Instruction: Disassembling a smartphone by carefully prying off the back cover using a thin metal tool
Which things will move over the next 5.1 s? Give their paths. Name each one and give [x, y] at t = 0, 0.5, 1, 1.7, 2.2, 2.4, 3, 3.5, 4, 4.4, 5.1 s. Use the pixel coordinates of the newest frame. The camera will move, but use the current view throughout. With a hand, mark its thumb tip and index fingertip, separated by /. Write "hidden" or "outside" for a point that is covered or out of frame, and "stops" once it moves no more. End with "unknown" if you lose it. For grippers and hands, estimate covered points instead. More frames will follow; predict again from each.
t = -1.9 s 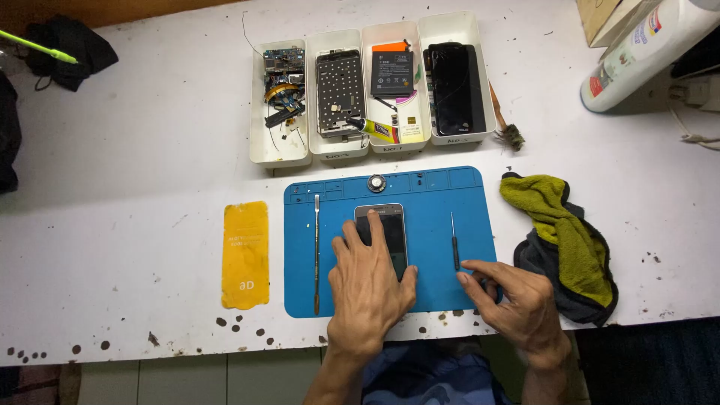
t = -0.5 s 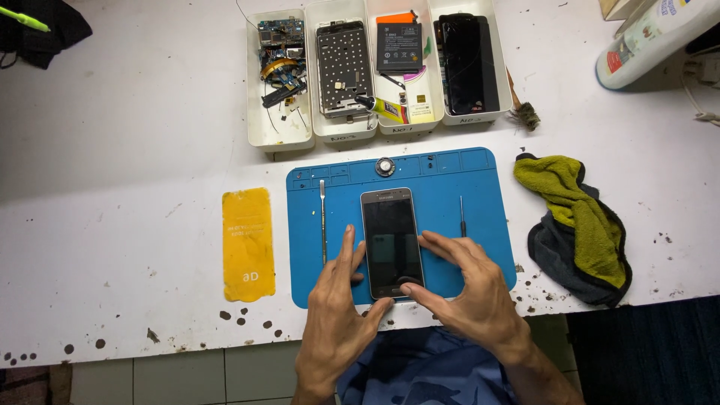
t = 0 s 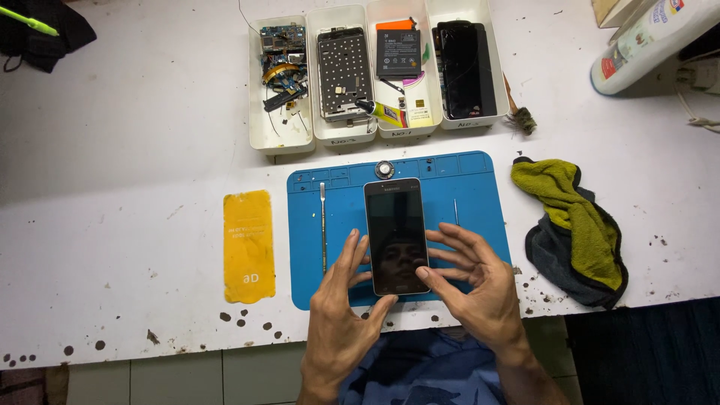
left hand: [397, 298]/[355, 233] [398, 304]/[363, 235] [408, 277]/[403, 232] [396, 268]/[402, 236] [399, 270]/[395, 229] [398, 270]/[395, 229] [395, 269]/[394, 229] [383, 268]/[376, 226] [375, 269]/[369, 227] [373, 269]/[368, 229] [393, 272]/[378, 230]
right hand: [420, 274]/[440, 224] [424, 272]/[434, 228] [414, 275]/[422, 233] [404, 271]/[411, 233] [403, 276]/[404, 238] [403, 277]/[404, 238] [410, 270]/[401, 241] [409, 270]/[408, 237] [413, 269]/[421, 226] stops

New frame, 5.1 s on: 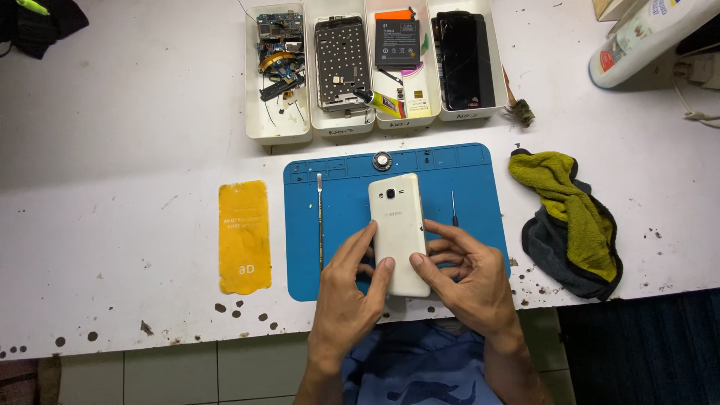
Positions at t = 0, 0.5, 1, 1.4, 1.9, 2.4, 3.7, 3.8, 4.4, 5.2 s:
white Samsung smartphone: [399, 235] [395, 238] [392, 236] [387, 238] [366, 248] [313, 247] [315, 289] [318, 279] [366, 231] [381, 231]
thin metal pry tool: [321, 234] [321, 234] [321, 234] [321, 234] [321, 234] hidden [306, 175] [327, 90] [476, 104] [436, 160]
left hand: [390, 262]/[375, 220] [388, 258]/[382, 223] [359, 232]/[381, 188] [365, 227]/[363, 180] [375, 234]/[364, 173] [319, 229]/[310, 163] [320, 280]/[318, 202] [326, 273]/[318, 192] [395, 244]/[357, 153] [407, 238]/[382, 164]
right hand: [414, 260]/[422, 222] [394, 265]/[409, 229] [425, 246]/[417, 221] [414, 254]/[402, 233] [466, 232]/[458, 213] [375, 237]/[359, 238] [316, 164]/[312, 161] [349, 102]/[331, 77] [451, 137]/[446, 127] [426, 181]/[428, 176]

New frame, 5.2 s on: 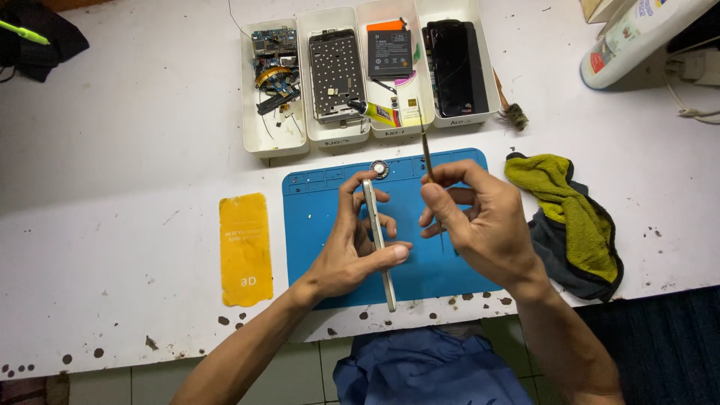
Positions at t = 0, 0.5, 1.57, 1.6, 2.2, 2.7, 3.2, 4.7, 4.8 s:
thin metal pry tool: [430, 174] [413, 227] [413, 232] [414, 232] [415, 233] [415, 233] [415, 233] [466, 210] [501, 185]
green and dark gray cloth: [569, 224] [569, 224] [569, 224] [569, 224] [556, 206] [582, 154] [580, 120] [598, 126] [598, 126]
left hand: [405, 250]/[378, 177] [400, 247]/[369, 170] [400, 246]/[372, 173] [400, 246]/[372, 173] [400, 243]/[376, 174] [398, 237]/[376, 172] [396, 236]/[374, 171] [397, 239]/[370, 170] [402, 238]/[374, 169]
right hand: [421, 194]/[424, 188] [406, 228]/[414, 224] [406, 233]/[416, 230] [406, 233]/[416, 230] [561, 249]/[538, 203] [605, 178]/[578, 122] [610, 134]/[572, 113] [457, 197]/[445, 194] [450, 182]/[452, 160]

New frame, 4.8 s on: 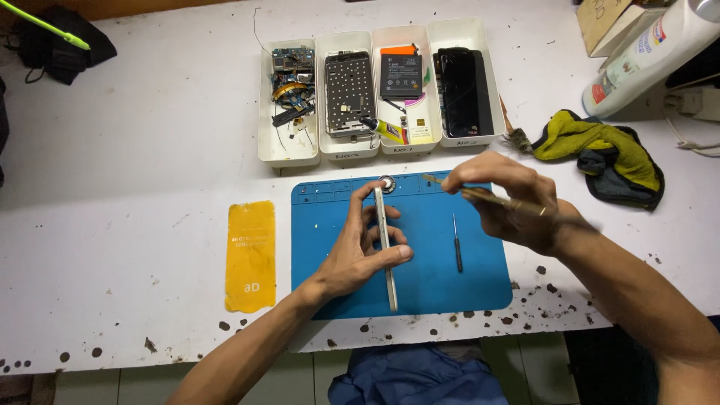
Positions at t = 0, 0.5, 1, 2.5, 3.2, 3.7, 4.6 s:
white Samsung smartphone: [386, 249] [400, 246] stops
thin metal pry tool: [506, 202] [458, 126] [459, 138] [444, 111] [505, 168] [469, 155] [451, 166]
left hand: [408, 251]/[383, 183] [421, 251]/[404, 181] stops
right hand: [457, 198]/[460, 176] [425, 162]/[415, 154] [426, 169]/[416, 164] [442, 166]/[429, 131] [455, 193]/[437, 174] [431, 185]/[423, 174] [418, 190]/[415, 185]

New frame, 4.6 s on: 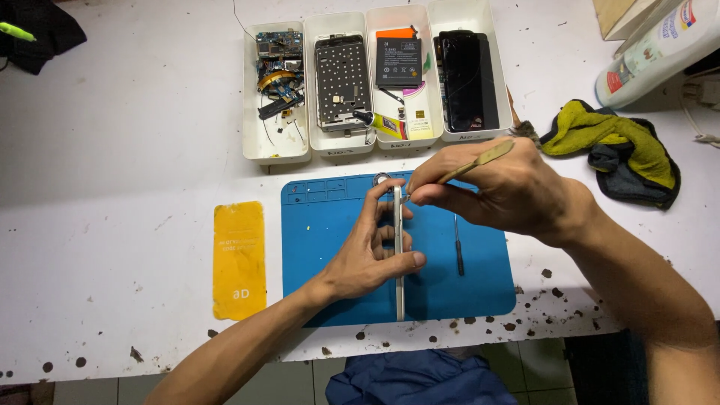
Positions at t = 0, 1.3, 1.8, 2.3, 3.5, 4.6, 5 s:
thin metal pry tool: [456, 173] [481, 187] [468, 210] [454, 230] [529, 164] [509, 159] [527, 148]
left hand: [422, 258]/[405, 183] [421, 262]/[401, 181] [422, 264]/[401, 179] [422, 283]/[401, 180] [406, 281]/[394, 175] [403, 271]/[390, 189] [406, 255]/[398, 189]
right hand: [417, 200]/[414, 192] [436, 208]/[428, 207] [424, 230]/[420, 229] [415, 246]/[405, 242] [480, 194]/[463, 190] [486, 168]/[473, 165] [496, 164]/[480, 163]

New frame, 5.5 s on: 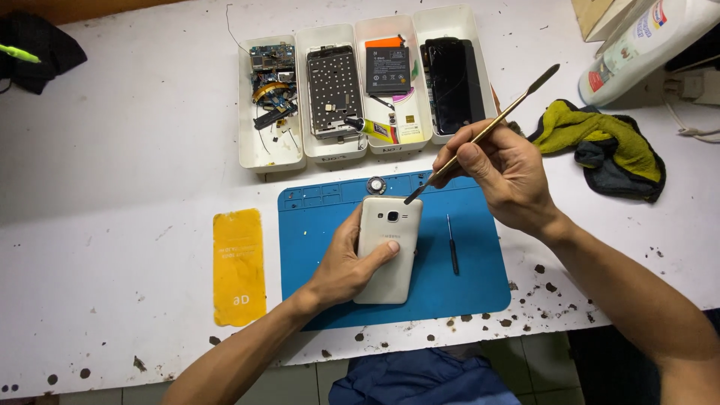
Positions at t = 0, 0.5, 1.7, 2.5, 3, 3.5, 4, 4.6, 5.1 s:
white Samsung smartphone: [386, 250] [381, 257] [369, 245] stops
thin metal pry tool: [481, 135] [481, 139] [483, 200] [478, 220] [476, 223] [474, 223] [473, 228] [490, 213] [473, 231]
left hand: [396, 248]/[398, 215] [407, 259]/[367, 194] [385, 274]/[409, 203] [396, 274]/[400, 213] [357, 279]/[355, 221] stops
right hand: [459, 147]/[446, 147] [464, 144]/[452, 147] [609, 265]/[464, 191] [466, 231]/[449, 219] [465, 232]/[445, 219] [465, 231]/[444, 218] [464, 237]/[442, 229] [456, 224]/[450, 221] [458, 240]/[448, 227]

